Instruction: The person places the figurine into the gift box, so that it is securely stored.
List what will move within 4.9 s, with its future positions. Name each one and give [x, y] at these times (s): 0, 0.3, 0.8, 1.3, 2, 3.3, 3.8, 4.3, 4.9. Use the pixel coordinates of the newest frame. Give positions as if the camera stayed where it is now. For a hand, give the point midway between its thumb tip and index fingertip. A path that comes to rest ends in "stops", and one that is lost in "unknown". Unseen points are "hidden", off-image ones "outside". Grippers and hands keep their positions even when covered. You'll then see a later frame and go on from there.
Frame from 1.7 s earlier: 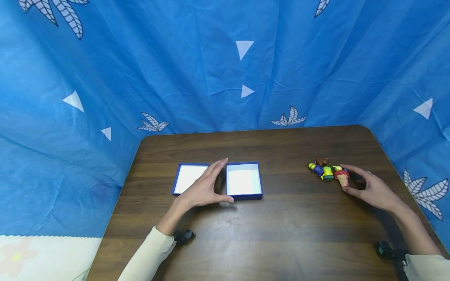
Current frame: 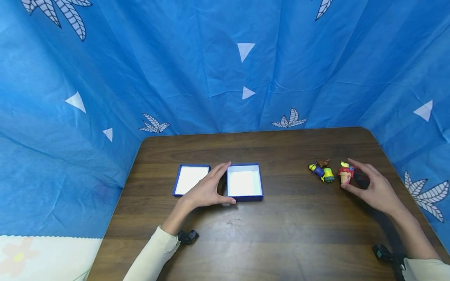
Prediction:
red-haired figurine: [346, 173] [346, 173] [343, 173] [336, 173] [323, 174] [298, 171] [281, 170] [266, 172] [253, 174]
right hand: [348, 173] [349, 174] [345, 175] [337, 174] [324, 175] [299, 174] [283, 174] [265, 177] [253, 178]

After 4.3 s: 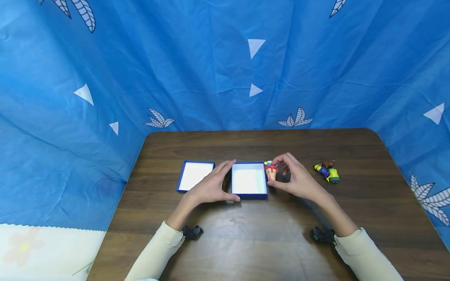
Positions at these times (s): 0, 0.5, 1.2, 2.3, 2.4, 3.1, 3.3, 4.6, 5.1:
red-haired figurine: [271, 171] [259, 172] [248, 176] [239, 183] stops
right hand: [271, 175] [259, 176] [247, 181] [238, 187] [238, 187] [238, 188] [238, 187] [271, 175] [295, 172]

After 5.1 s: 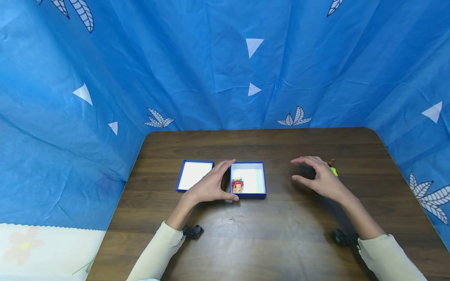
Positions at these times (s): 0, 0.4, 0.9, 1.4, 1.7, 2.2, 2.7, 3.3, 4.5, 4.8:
right hand: [294, 171] [313, 171] [332, 171] [331, 175] [332, 175] [333, 175] [337, 171] [337, 168] [334, 172] [334, 170]

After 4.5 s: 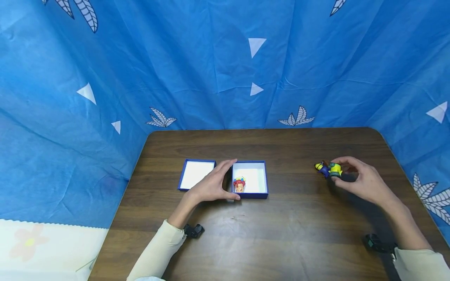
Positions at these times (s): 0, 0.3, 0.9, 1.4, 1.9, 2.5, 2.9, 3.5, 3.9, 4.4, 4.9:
yellow minion figurine in green overalls: [335, 169] [337, 168] [336, 168] [331, 170] [317, 168] [296, 167] [284, 165] [269, 167] [260, 169] [254, 177] [253, 181]
right hand: [336, 172] [337, 170] [338, 171] [332, 172] [319, 169] [299, 168] [286, 166] [270, 168] [260, 170] [255, 180] [253, 185]

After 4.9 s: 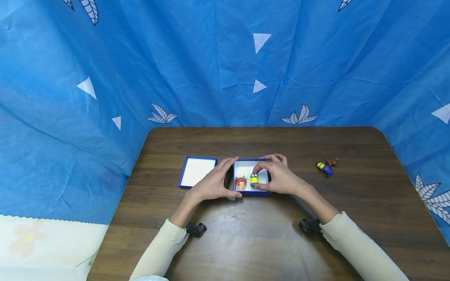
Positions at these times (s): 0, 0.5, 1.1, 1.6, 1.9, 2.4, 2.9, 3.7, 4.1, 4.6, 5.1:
right hand: [255, 183] [254, 187] [252, 188] [252, 186] [253, 180] [273, 173] [302, 170] [325, 170] [322, 172] stops

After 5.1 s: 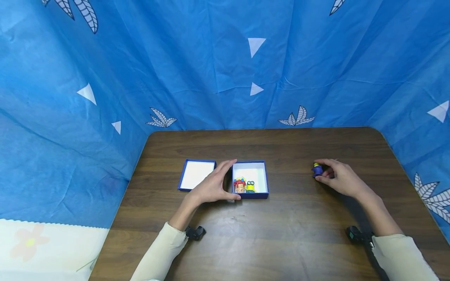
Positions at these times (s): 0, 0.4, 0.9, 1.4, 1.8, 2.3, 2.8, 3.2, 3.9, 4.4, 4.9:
yellow minion figurine in blue outfit: [318, 169] [319, 166] [322, 162] [318, 162] [316, 162] [313, 163] [302, 163] [292, 165] [272, 169] [260, 173] [259, 178]
right hand: [317, 171] [318, 167] [322, 164] [318, 162] [316, 162] [312, 163] [301, 164] [291, 166] [272, 171] [260, 175] [259, 179]

